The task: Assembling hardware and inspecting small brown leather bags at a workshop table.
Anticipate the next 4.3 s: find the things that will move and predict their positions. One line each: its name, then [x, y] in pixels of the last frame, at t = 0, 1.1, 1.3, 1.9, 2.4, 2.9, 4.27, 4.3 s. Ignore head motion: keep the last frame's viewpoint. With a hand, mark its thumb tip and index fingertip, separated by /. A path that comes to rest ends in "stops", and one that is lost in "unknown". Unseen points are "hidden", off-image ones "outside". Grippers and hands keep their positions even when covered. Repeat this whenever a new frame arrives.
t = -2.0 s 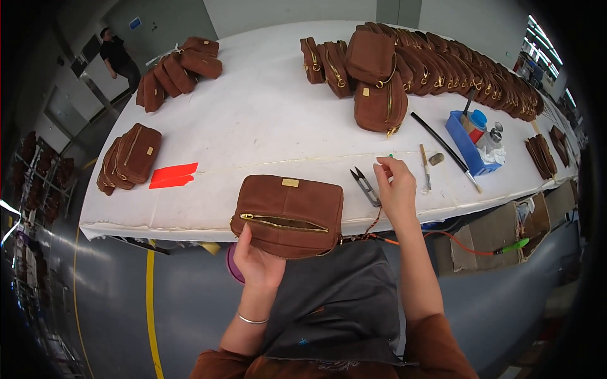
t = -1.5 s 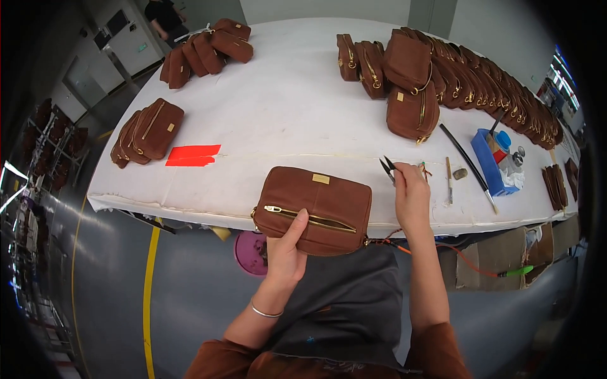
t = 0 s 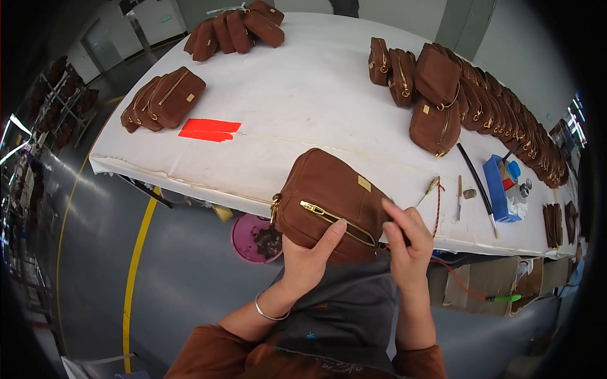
brown leather zip bag: [330, 206] [337, 208] [337, 199] [324, 209] [336, 231] [347, 230] [354, 227] [354, 227]
small gray-brown rubber block: [469, 193] [469, 193] [469, 193] [469, 193] [473, 194] [477, 194] [380, 229] [380, 228]
left hand: [340, 223]/[329, 200] [288, 201]/[323, 182] [299, 199]/[335, 180] [290, 200]/[299, 176] [310, 206]/[324, 197] [334, 218]/[343, 203] [354, 234]/[360, 221] [355, 235]/[361, 222]
right hand: [383, 225]/[385, 202] [377, 208]/[375, 176] [375, 203]/[376, 169] [382, 197]/[385, 177] [457, 185]/[461, 182] [470, 190]/[477, 187] [372, 236]/[381, 218] [372, 236]/[382, 218]

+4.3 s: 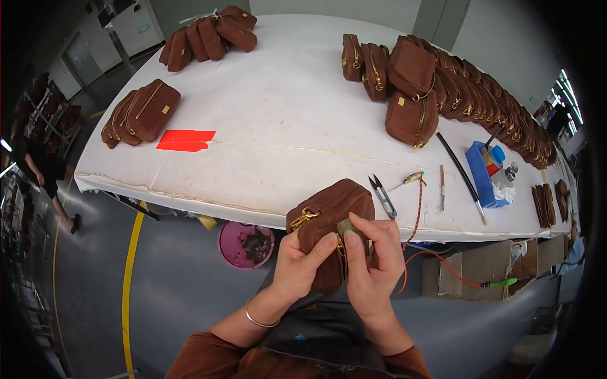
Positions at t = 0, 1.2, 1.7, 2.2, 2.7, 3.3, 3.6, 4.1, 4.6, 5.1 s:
brown leather zip bag: [330, 227] [328, 229] [321, 223] [316, 237] [319, 231] [317, 228] [317, 228] [317, 229] [319, 233] [313, 227]
metal thread snips: [383, 196] [383, 196] [383, 196] [383, 196] [386, 187] [339, 251] [341, 252] [351, 248] [363, 257] [404, 203]
small gray-brown rubber block: [347, 228] [363, 243] [344, 245] [424, 182] [423, 189] stops
left hand: [331, 235]/[338, 222] [325, 232]/[330, 218] [303, 218]/[310, 204] [282, 219]/[294, 205] [304, 230]/[310, 211] [311, 238]/[315, 220] unknown
right hand: [348, 235]/[356, 216] [362, 250]/[369, 235] [346, 251]/[349, 236] [419, 185]/[425, 175] [390, 191]/[389, 182] [337, 259]/[340, 227] [340, 261]/[341, 232] [341, 262]/[333, 241] [344, 255]/[341, 234] [396, 199]/[399, 180]

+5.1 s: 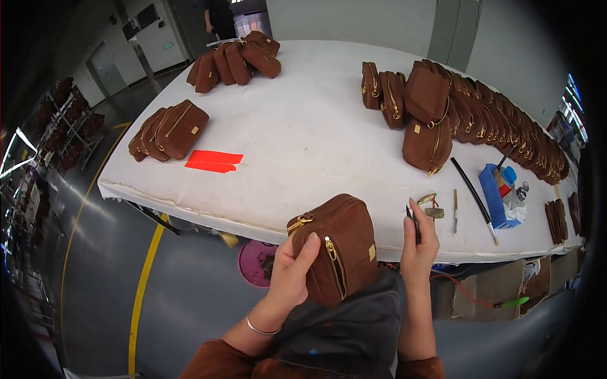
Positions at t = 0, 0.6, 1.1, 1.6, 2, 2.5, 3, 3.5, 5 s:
brown leather zip bag: [333, 246] [358, 208] [344, 210] [345, 214] [341, 214] [342, 209] [343, 204] [356, 214] [346, 220]
metal thread snips: [415, 226] [410, 214] [405, 205] stops
left hand: [313, 236]/[324, 221] [349, 238]/[341, 237] [305, 206]/[325, 222] [295, 204]/[324, 220] [319, 222]/[327, 204] [312, 211]/[320, 185] [329, 218]/[335, 191] [339, 240]/[349, 222] [356, 278]/[362, 268]
right hand: [410, 222]/[412, 204] [402, 194]/[394, 174] [389, 203]/[383, 184] [391, 210]/[386, 191] [394, 213]/[379, 202] [374, 235]/[388, 190] [373, 211]/[383, 200] [416, 199]/[405, 184] [386, 233]/[394, 207]

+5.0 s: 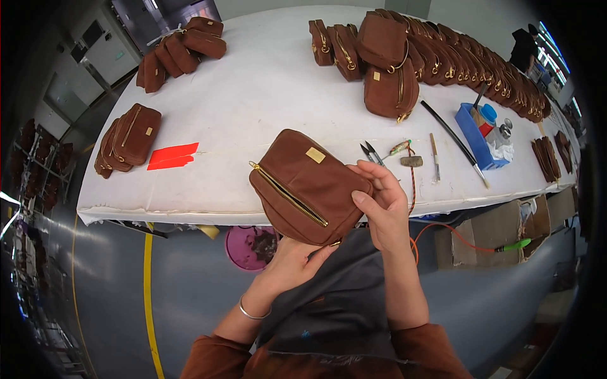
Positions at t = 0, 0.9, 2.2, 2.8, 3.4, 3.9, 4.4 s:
brown leather zip bag: [308, 188] [313, 202] [298, 188] [290, 187] [288, 192] [310, 203] [315, 234]
left hand: [334, 249]/[339, 236] [259, 217]/[272, 196] [268, 212]/[268, 183] [246, 195]/[251, 174] [258, 218]/[273, 203] [322, 273]/[332, 242] [320, 202]/[332, 176]
right hand: [356, 194]/[360, 163] [370, 210]/[371, 174] [365, 206]/[358, 174] [363, 192]/[364, 158] [335, 205]/[325, 201] [347, 200]/[340, 182] [336, 216]/[327, 197]

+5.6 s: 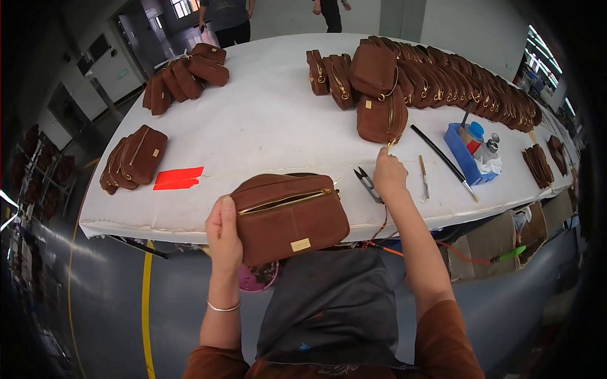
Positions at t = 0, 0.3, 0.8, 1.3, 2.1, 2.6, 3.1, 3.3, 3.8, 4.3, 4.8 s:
brown leather zip bag: [287, 216] [301, 218] [308, 227] [313, 245] [312, 251] [311, 253] [313, 256] [307, 260] [290, 223] [298, 219] [293, 223]
green-capped awl on a cord: [389, 148] [386, 143] [424, 137] [337, 182] [332, 206] [337, 202] [339, 229] [345, 191] [348, 175] [360, 194] [351, 215]
left hand: [226, 201]/[244, 201] [246, 196]/[264, 201] [267, 196]/[282, 201] [288, 209]/[295, 217] [297, 214]/[302, 221] [293, 214]/[302, 221] [299, 218]/[305, 224] [298, 221]/[301, 230] [329, 153]/[322, 155] [338, 271]/[335, 243] [318, 214]/[333, 207]
right hand: [378, 168]/[386, 158] [389, 158]/[392, 149] [411, 138]/[417, 133] [318, 202]/[326, 190] [306, 219]/[313, 211] [317, 214]/[320, 208] [312, 226]/[317, 220] [324, 209]/[327, 196] [330, 195]/[333, 203] [347, 211]/[349, 222] [341, 231]/[347, 235]

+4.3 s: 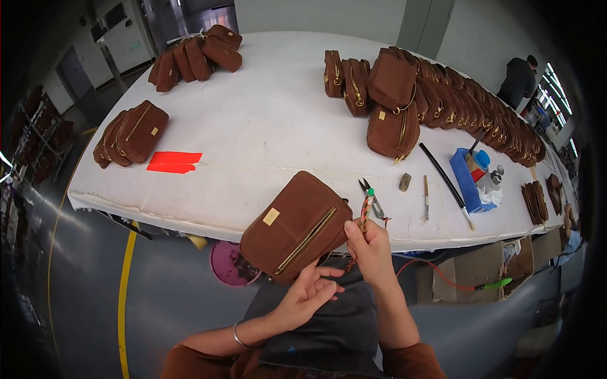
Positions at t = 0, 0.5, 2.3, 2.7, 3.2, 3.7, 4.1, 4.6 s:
green-capped awl on a cord: [366, 210] [352, 230] [383, 231] [358, 266] [390, 246] [381, 243] [360, 264] [383, 247]
left hand: [330, 284]/[330, 254] [317, 223]/[333, 218] unknown
right hand: [347, 224]/[348, 236] [338, 243]/[343, 248] [346, 226]/[351, 223] [337, 233]/[344, 229] [354, 234]/[362, 233] [347, 230]/[353, 227] [340, 231]/[344, 230] [350, 232]/[358, 231]

